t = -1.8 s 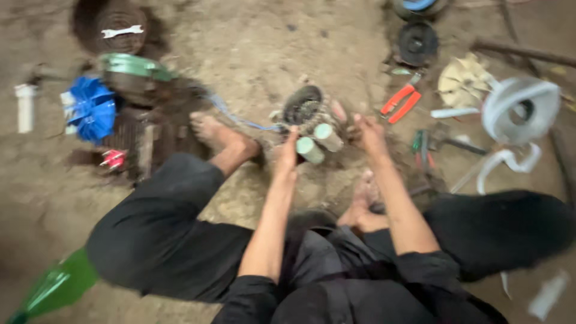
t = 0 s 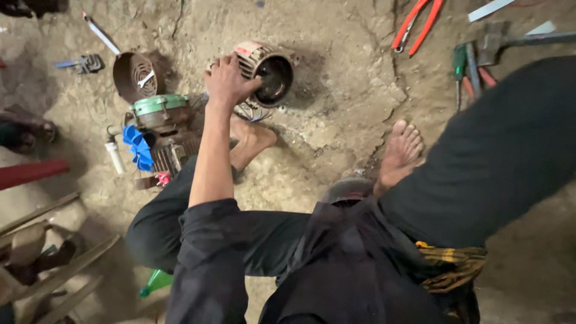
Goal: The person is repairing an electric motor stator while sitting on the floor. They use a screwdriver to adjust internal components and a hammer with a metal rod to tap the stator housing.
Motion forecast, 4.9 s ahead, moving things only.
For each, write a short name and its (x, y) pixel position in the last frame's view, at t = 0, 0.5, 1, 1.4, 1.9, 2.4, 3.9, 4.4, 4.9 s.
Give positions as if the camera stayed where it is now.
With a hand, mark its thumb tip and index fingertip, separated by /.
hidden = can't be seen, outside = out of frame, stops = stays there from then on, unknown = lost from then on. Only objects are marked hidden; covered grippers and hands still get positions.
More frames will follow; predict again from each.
ribbed motor stator housing with capacitors: (263, 72) (257, 78) (255, 80) (255, 83) (254, 82) (264, 73) (251, 69) stops
long forked metal rod: hidden (375, 186) (322, 162) (297, 146) (292, 141) (298, 123) (336, 78) (337, 91) (343, 76)
left hand: (259, 83)/(231, 54) (236, 79)/(228, 55) (232, 82)/(229, 60) (233, 83)/(231, 62) (234, 83)/(231, 61) (249, 82)/(245, 57) (288, 48)/(301, 26) (401, 104)/(389, 74) (404, 96)/(408, 85)

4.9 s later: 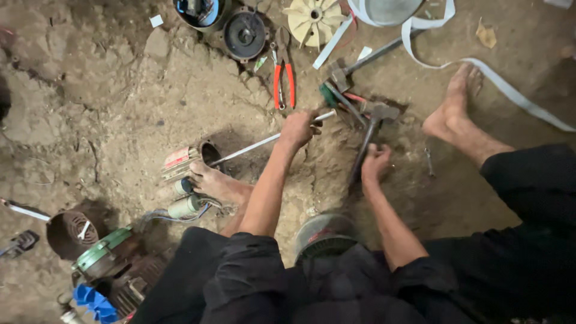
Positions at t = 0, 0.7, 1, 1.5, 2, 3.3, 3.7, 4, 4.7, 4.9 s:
long forked metal rod: (265, 141) (270, 137) (272, 138) (276, 143) (276, 142) (270, 140) (265, 139) (271, 152) (271, 140) (272, 137)
hammer with thick dark handle: (370, 140) (491, 115) (365, 149) (441, 145) (508, 124) (351, 138) (495, 126) (294, 157) (423, 162) (410, 157)
left hand: (320, 133)/(318, 124) (306, 129)/(308, 129) (307, 134)/(306, 134) (309, 132)/(308, 134) (306, 134)/(308, 134) (298, 131)/(298, 133) (294, 129)/(297, 125) (298, 121)/(301, 111) (290, 133)/(291, 134) (291, 131)/(291, 133)
right hand: (363, 144)/(368, 145) (480, 104)/(464, 119) (368, 139)/(364, 154) (455, 130)/(432, 135) (453, 110)/(437, 121) (369, 127)/(366, 142) (474, 92)/(452, 108) (320, 144)/(322, 161) (428, 152)/(427, 163) (418, 143)/(414, 160)

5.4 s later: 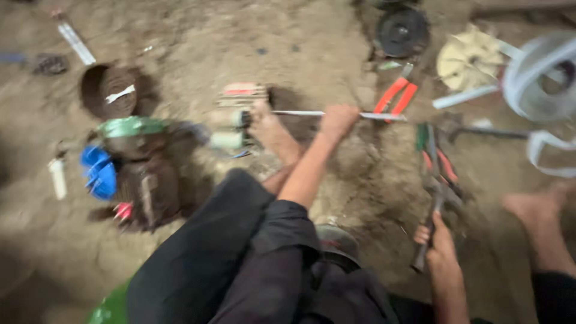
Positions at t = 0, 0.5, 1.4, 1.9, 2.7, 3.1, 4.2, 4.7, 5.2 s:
long forked metal rod: (331, 113) (324, 120) (325, 117) (324, 113) (326, 106) (325, 108) (323, 107) stops
hammer with thick dark handle: (434, 216) (429, 204) (452, 172) outside (422, 147) outside (439, 160) (455, 164) outside
left hand: (352, 115)/(350, 118) (362, 129)/(356, 125) (359, 119)/(365, 115) (358, 116)/(364, 113) (357, 111)/(358, 112) (356, 111)/(357, 111) (352, 109)/(353, 110) (349, 107)/(353, 106) (347, 105)/(350, 104)
right hand: (438, 208)/(428, 220) (431, 203)/(417, 216) (459, 178)/(448, 174) (574, 216)/(529, 202) (426, 156)/(410, 168) outside (435, 167)/(422, 172) (446, 146)/(432, 161) outside

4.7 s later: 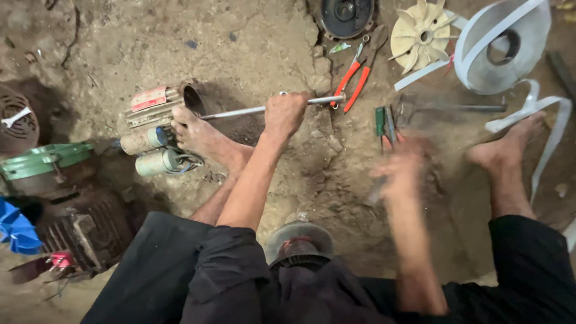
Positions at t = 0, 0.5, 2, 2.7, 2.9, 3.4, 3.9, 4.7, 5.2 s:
ribbed motor stator housing with capacitors: (162, 109) (162, 109) (162, 109) (187, 121) (166, 126) (262, 90) (275, 98) (267, 87) (267, 87)
long forked metal rod: (268, 108) (265, 107) (231, 106) (247, 124) (245, 121) (358, 128) (353, 121) (361, 128) (357, 115)
hammer with thick dark handle: (405, 148) (530, 173) (383, 173) (395, 180) (395, 180) (395, 180) (395, 180) (395, 180) (390, 160)
left hand: (297, 104)/(300, 102) (294, 102)/(297, 100) (264, 99)/(259, 95) (181, 127)/(120, 109) (176, 128)/(130, 108) (300, 116)/(269, 71) (347, 81)/(339, 67) (383, 142)/(381, 131) (377, 125)/(379, 125)
right hand: (394, 132)/(384, 147) (551, 142)/(521, 141) (364, 163)/(378, 168) (268, 125)/(282, 116) (257, 131)/(272, 121) (371, 130)/(383, 130) (367, 130)/(378, 131) (417, 148)/(428, 150) (408, 146)/(392, 151)

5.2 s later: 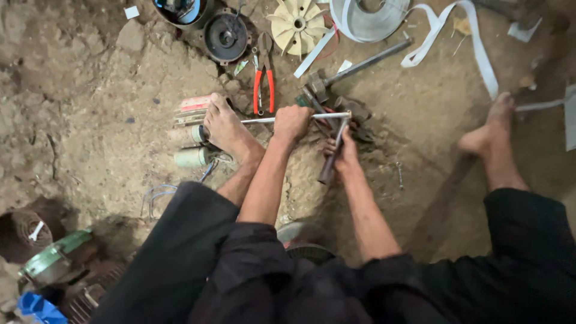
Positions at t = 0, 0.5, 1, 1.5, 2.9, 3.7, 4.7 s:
ribbed motor stator housing with capacitors: (198, 119) (198, 119) (198, 119) (198, 119) (198, 119) (222, 120) hidden
long forked metal rod: (288, 118) (285, 121) (282, 121) (262, 118) (323, 128) stops
hammer with thick dark handle: (337, 144) (541, 177) (422, 147) (337, 150) hidden hidden hidden
burnt wire coil bundle: hidden hidden hidden (164, 154) (164, 154) (184, 171) (242, 321)
left hand: (307, 119)/(310, 118) (303, 123)/(307, 121) (299, 120)/(302, 119) (287, 110)/(287, 112) outside (149, 179)/(142, 183) outside
right hand: (349, 126)/(337, 135) (510, 139)/(487, 155) (421, 148)/(410, 164) (342, 147)/(340, 166) (341, 105)/(343, 86) (264, 115)/(258, 109) unknown

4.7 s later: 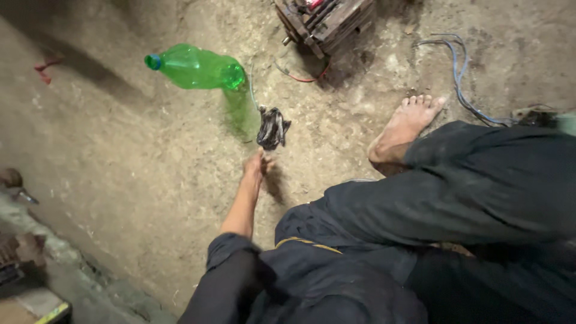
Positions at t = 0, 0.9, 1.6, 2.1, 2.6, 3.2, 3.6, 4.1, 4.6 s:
ribbed motor stator housing with capacitors: hidden outside outside outside outside outside outside (554, 168) (571, 171)
left hand: (262, 145)/(266, 149) outside outside outside outside (567, 173)/outside (506, 154)/(503, 132) (522, 145)/(512, 138) (531, 149)/(525, 135)

